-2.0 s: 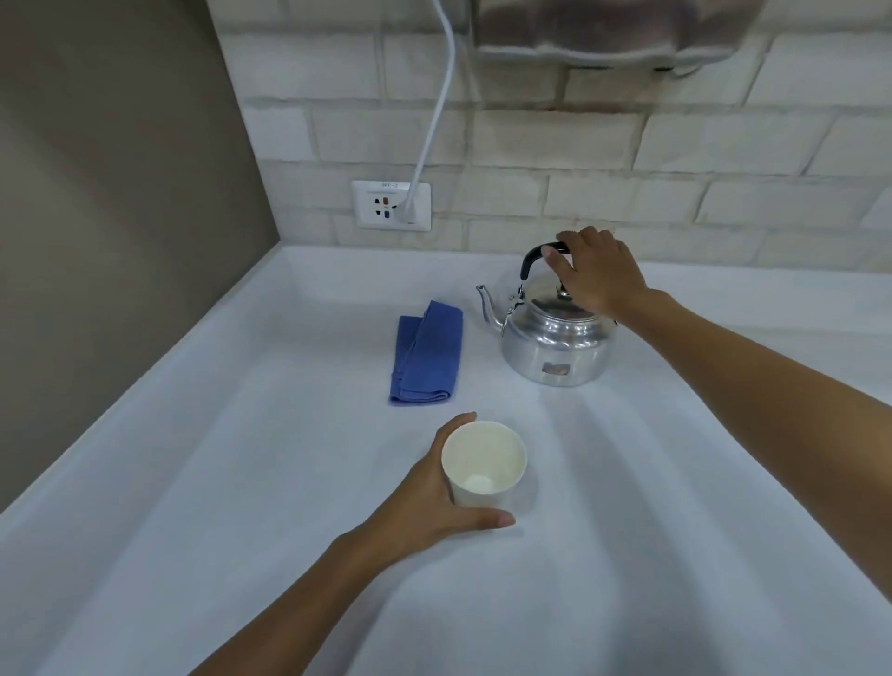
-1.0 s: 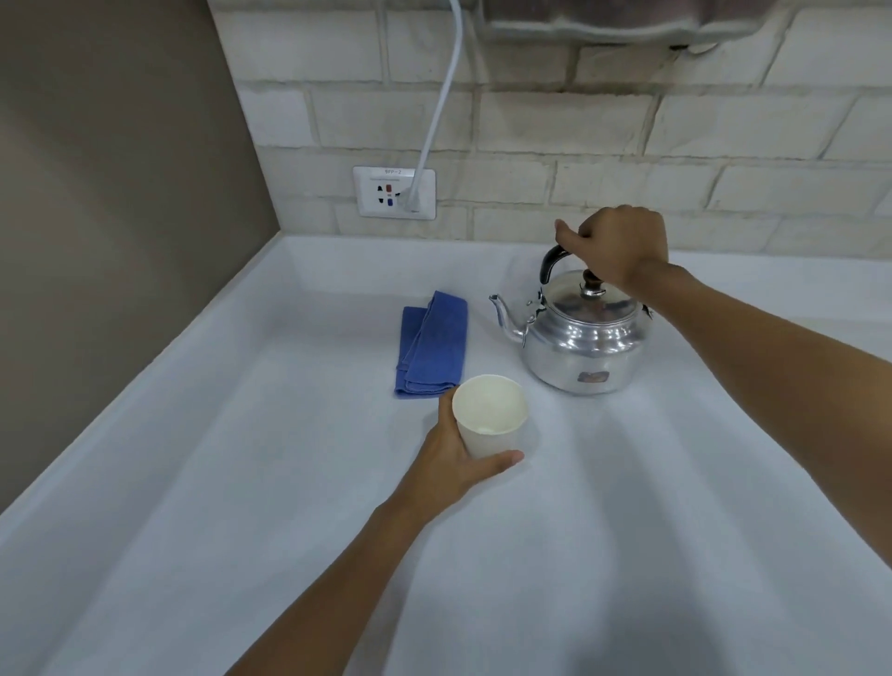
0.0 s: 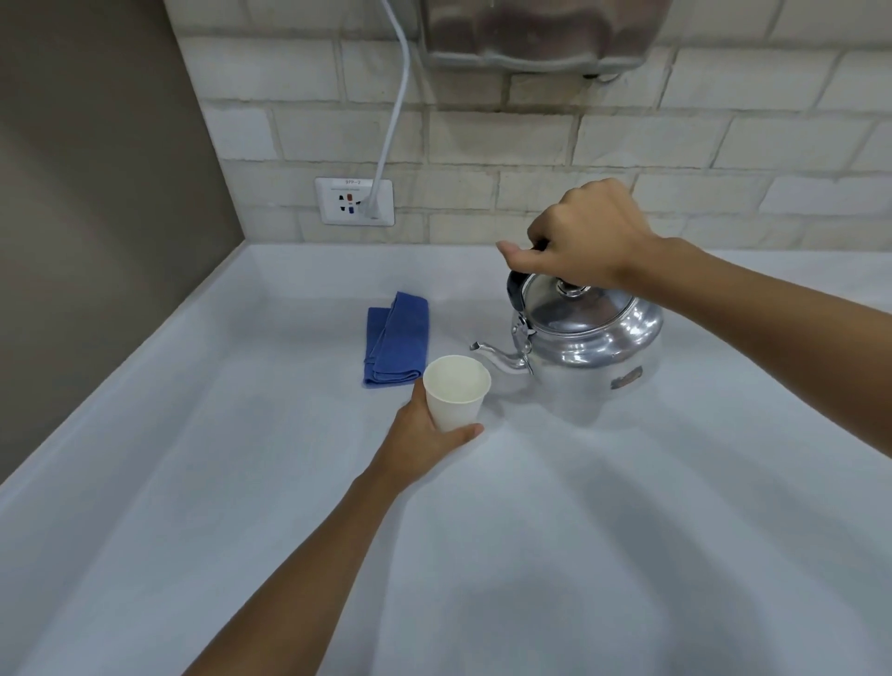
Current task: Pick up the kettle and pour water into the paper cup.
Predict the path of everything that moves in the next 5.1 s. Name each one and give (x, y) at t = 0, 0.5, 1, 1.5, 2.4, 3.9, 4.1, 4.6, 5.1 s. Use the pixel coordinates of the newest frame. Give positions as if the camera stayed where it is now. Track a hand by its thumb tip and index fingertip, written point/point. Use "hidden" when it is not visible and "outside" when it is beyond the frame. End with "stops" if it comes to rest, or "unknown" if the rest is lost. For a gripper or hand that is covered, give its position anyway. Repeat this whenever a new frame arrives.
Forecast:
silver kettle with black handle: (587, 334) (592, 328) (584, 325) (590, 320) (601, 320) (611, 318) stops
right hand: (507, 238)/(572, 249) (497, 240)/(565, 240) (480, 243)/(548, 242) (484, 239)/(551, 238) (491, 241)/(560, 239) (502, 235)/(572, 234) stops

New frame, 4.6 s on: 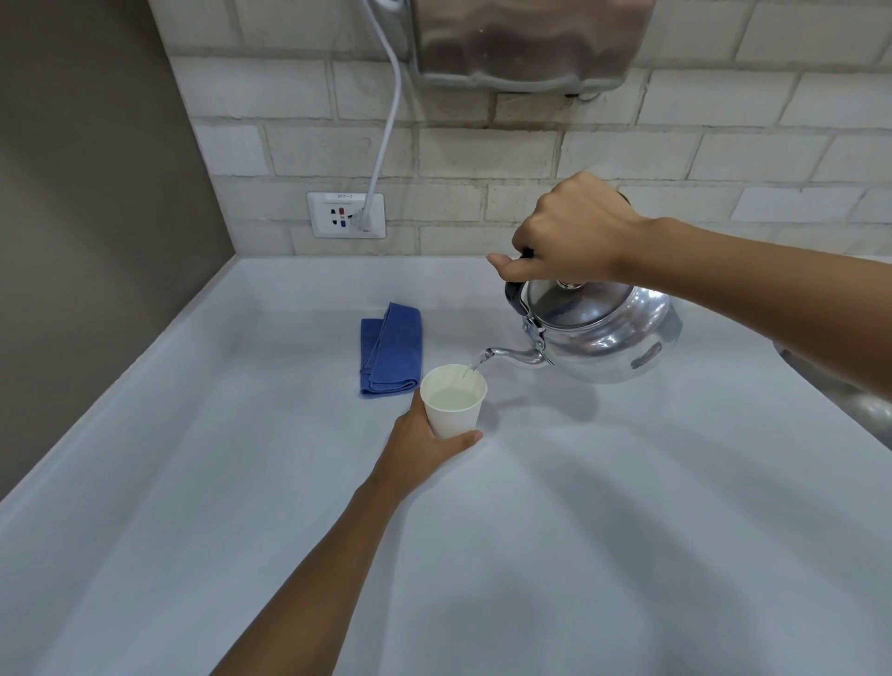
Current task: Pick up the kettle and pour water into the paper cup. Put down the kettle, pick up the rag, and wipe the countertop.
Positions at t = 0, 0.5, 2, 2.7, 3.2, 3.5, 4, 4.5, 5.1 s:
silver kettle with black handle: (604, 323) (603, 325) (582, 349) (525, 322) (517, 326) stops
folded blue rag: (392, 351) (392, 351) (392, 351) (392, 351) (392, 351) (392, 351) (392, 351) (390, 356) (380, 419)
left hand: (483, 433)/(442, 385) (482, 433)/(442, 385) (485, 431)/(444, 382) (484, 430)/(447, 384) (485, 429)/(449, 386) (486, 432)/(449, 383) (382, 414)/(360, 366) (418, 337)/(404, 317) (415, 410)/(436, 376)
right hand: (493, 248)/(559, 245) (493, 245)/(562, 244) (513, 241)/(571, 259) (513, 217)/(542, 239) (500, 229)/(526, 251) (501, 227)/(516, 247) (536, 419)/(545, 389) (531, 418)/(544, 381) (528, 421)/(541, 384)

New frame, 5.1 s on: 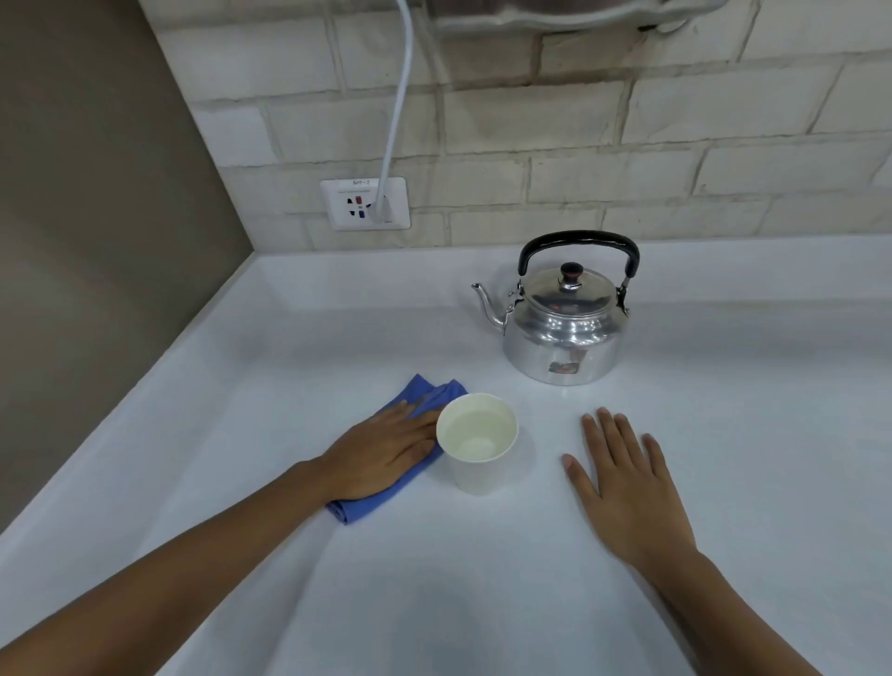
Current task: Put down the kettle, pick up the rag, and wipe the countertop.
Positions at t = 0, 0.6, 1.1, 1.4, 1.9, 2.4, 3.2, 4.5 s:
folded blue rag: (397, 447) (379, 496) (353, 514) (359, 605) (373, 654) (476, 662) (473, 664) (672, 468)
left hand: (437, 440)/(461, 402) (415, 471)/(419, 425) (387, 485)/(385, 436) (383, 565)/(388, 505) (398, 606)/(398, 539) (529, 617)/(509, 545) (381, 512)/(365, 462) (380, 513)/(367, 461)
right hand: (573, 459)/(592, 409) (572, 459)/(592, 413) (571, 460)/(593, 416) (572, 461)/(592, 415) (572, 462)/(592, 417) (571, 461)/(592, 416) (416, 646)/(449, 555) (635, 450)/(650, 410)

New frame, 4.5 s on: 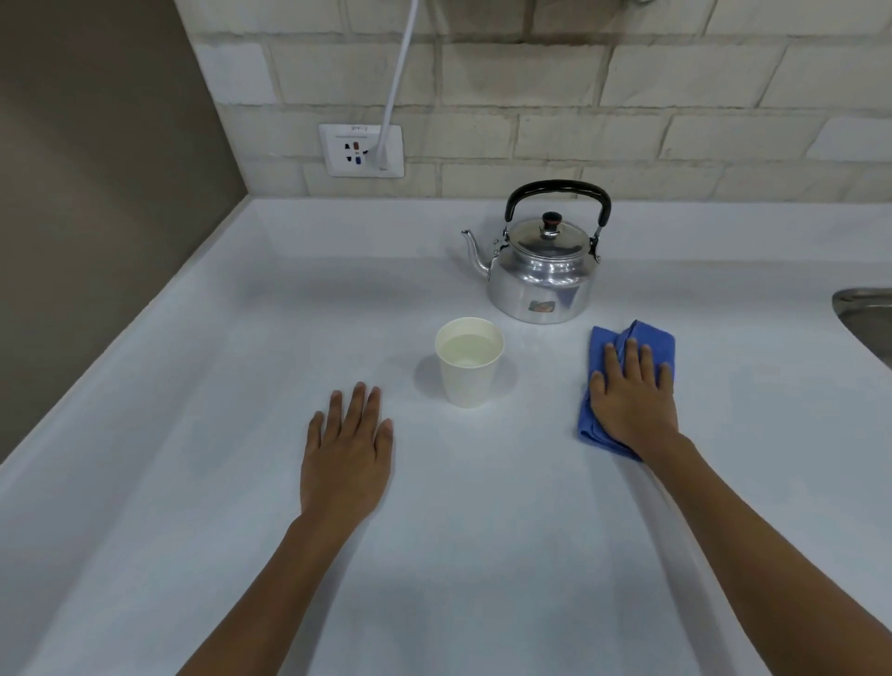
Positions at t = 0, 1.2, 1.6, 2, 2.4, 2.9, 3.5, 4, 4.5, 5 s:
folded blue rag: (629, 389) (618, 372) (553, 461) (611, 447) (562, 479) (509, 502) (495, 508) (364, 441) (382, 412) (415, 342)
left hand: (381, 422)/(368, 380) (383, 421)/(370, 380) (381, 423)/(369, 382) (381, 422)/(369, 382) (382, 422)/(370, 381) (395, 421)/(377, 382) (526, 475)/(504, 419) (389, 403)/(371, 366) (411, 381)/(405, 344) (437, 321)/(438, 294)
right hand: (599, 374)/(613, 342) (599, 361)/(602, 329) (523, 453)/(529, 411) (588, 427)/(592, 388) (523, 462)/(542, 412) (540, 409)/(545, 372) (568, 392)/(575, 360) (565, 392)/(573, 360) stops

